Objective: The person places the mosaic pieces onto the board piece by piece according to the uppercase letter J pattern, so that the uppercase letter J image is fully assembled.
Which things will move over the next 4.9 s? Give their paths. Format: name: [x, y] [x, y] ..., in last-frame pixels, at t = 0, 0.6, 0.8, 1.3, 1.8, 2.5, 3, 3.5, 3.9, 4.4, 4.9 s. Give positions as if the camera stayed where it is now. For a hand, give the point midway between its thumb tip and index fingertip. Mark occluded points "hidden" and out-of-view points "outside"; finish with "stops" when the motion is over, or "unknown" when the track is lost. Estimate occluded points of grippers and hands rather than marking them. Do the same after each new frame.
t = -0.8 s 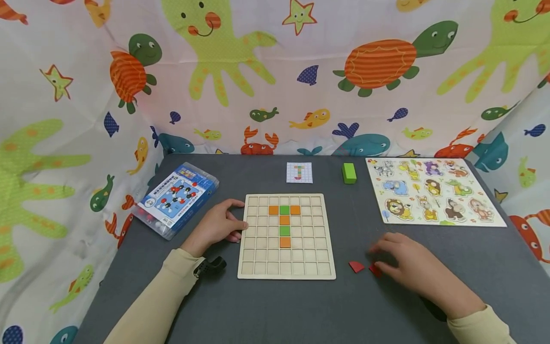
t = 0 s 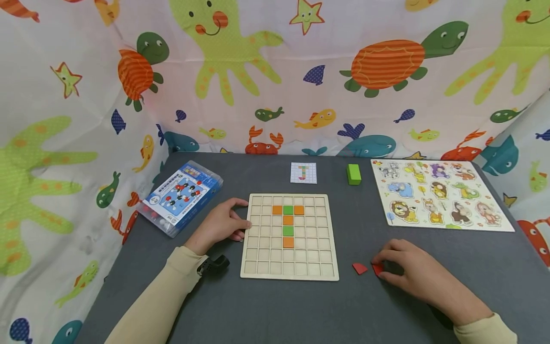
red quarter-circle mosaic piece: [378, 269] [344, 250] [323, 246] [290, 250] stops
red quarter-circle mosaic piece: [359, 269] [359, 269] [359, 269] [359, 269] [359, 269] [359, 269] [359, 269] [359, 269] [359, 269] [359, 269] [348, 264]
right hand: [376, 270] [343, 252] [321, 248] [289, 254] [288, 254] [290, 252] [291, 252] [318, 248] [353, 262] [367, 279] [350, 268]

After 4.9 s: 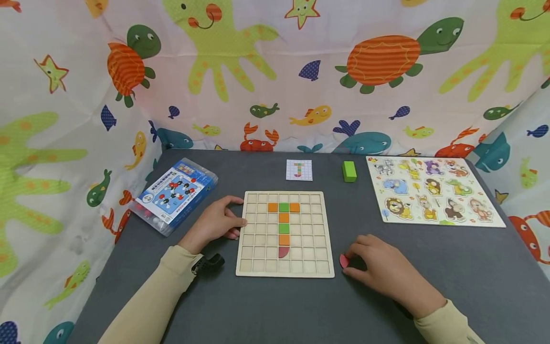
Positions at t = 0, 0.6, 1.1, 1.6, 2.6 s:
red quarter-circle mosaic piece: [344, 261] [341, 260] [331, 248] [278, 247] [272, 251]
right hand: [346, 266] [343, 264] [332, 251] [284, 248] [275, 252]

